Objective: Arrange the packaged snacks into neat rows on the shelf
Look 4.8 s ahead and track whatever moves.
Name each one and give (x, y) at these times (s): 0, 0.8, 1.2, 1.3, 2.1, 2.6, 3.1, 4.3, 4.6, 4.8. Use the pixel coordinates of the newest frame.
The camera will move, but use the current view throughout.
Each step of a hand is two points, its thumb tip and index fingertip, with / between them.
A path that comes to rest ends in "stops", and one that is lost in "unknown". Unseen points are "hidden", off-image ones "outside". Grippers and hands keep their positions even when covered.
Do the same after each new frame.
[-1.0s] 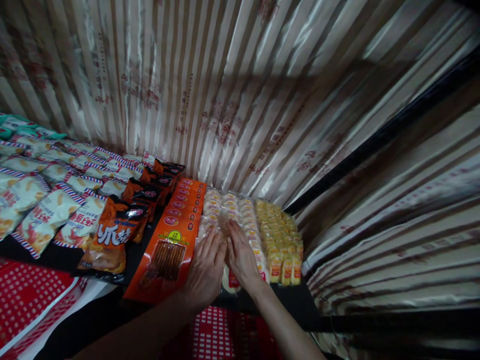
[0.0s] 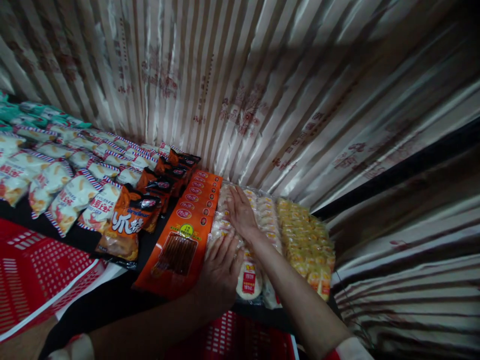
left hand: (239, 271)/(244, 252) (196, 225)/(202, 217) (197, 228)/(202, 218) (197, 227)/(202, 218) (197, 227)/(201, 218) (196, 226)/(201, 216) (195, 225)/(200, 215) stops
right hand: (230, 198)/(230, 189) (184, 271)/(193, 246) (183, 270)/(194, 246) (182, 270)/(194, 246) (182, 270)/(193, 248) (182, 268)/(192, 247) (183, 263)/(193, 243) (187, 228)/(201, 218) stops

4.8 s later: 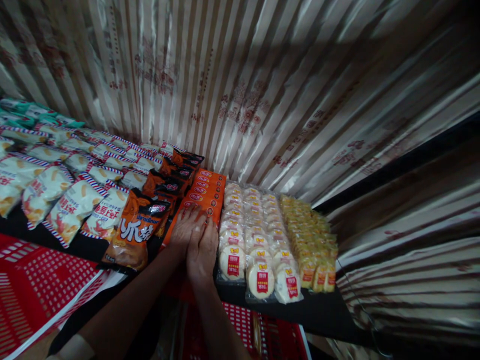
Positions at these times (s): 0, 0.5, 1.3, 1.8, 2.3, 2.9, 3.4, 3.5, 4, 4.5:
left hand: (202, 224)/(207, 214) (202, 222)/(207, 215) (204, 219)/(206, 214) (200, 215)/(201, 208) (197, 216)/(199, 208) (193, 219)/(201, 211) (197, 221)/(199, 218) (197, 220)/(198, 219) (208, 220)/(211, 211) (205, 219)/(207, 211)
right hand: (199, 229)/(206, 219) (203, 217)/(213, 210) (207, 212)/(213, 207) (205, 209)/(215, 203) (204, 210)/(216, 205) (220, 241)/(212, 231) (206, 257)/(199, 243) (205, 258)/(198, 243) (226, 214)/(216, 214) (216, 209)/(214, 210)

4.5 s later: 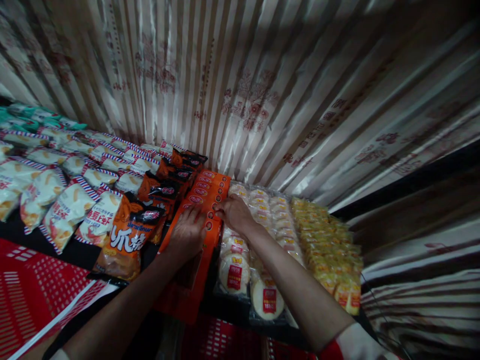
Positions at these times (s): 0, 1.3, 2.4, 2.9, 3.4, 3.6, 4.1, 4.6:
right hand: (217, 213)/(216, 214) (217, 211)/(213, 214) (228, 209)/(215, 210) (220, 217)/(212, 216) (221, 218)/(211, 217) (220, 218)/(210, 216) (223, 217)/(211, 217) (218, 220)/(210, 219)

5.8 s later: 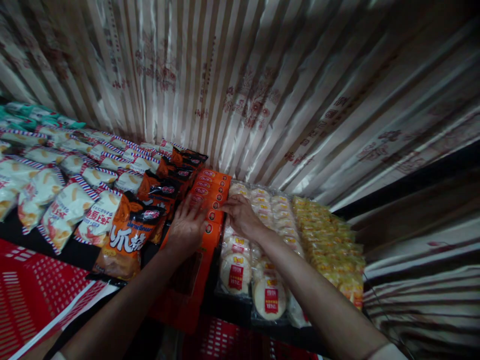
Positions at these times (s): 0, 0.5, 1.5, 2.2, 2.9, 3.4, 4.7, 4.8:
right hand: (225, 215)/(214, 211) (230, 212)/(215, 206) (225, 213)/(213, 211) (223, 210)/(213, 201) (223, 209)/(214, 191) (225, 210)/(213, 191) (224, 197)/(218, 180) (225, 197)/(218, 181)

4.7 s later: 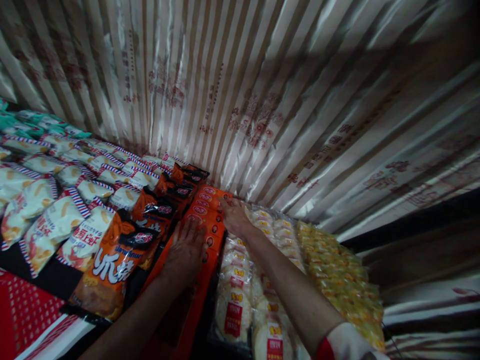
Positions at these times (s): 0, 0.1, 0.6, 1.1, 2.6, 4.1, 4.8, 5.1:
flat orange snack-stick packet: (169, 305) (170, 305) (172, 303) (169, 304) (165, 314) stops
round white rice cracker pack: (273, 343) (273, 343) (273, 343) (273, 343) outside (271, 359) (268, 338) (264, 333)
left hand: (203, 243)/(205, 229) (203, 243)/(205, 228) (203, 243)/(206, 228) (201, 244)/(206, 228) (266, 358)/(272, 325) outside/(290, 343) outside/(300, 354) outside/(293, 349)
right hand: (223, 217)/(217, 199) (223, 218)/(217, 199) (237, 206)/(232, 189) (237, 207)/(231, 191) (273, 264)/(256, 248) (246, 244)/(249, 223) (241, 239)/(246, 221) (240, 237)/(243, 220)

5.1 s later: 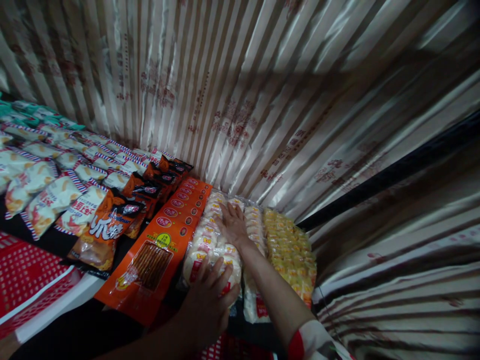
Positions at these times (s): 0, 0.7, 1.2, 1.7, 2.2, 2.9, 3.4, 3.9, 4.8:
left hand: (227, 307)/(242, 286) (228, 305)/(237, 278) (227, 301)/(236, 273) (230, 317)/(237, 283) (236, 326)/(244, 297) (237, 305)/(245, 279) (236, 298)/(243, 279) (235, 297)/(242, 278) (238, 300)/(248, 281)
right hand: (215, 216)/(220, 204) (214, 206)/(219, 195) (214, 203)/(218, 195) (230, 252)/(229, 232) (242, 309)/(243, 280) (239, 288)/(237, 263) (230, 223)/(234, 215) (231, 217)/(234, 209) (253, 213)/(251, 206)

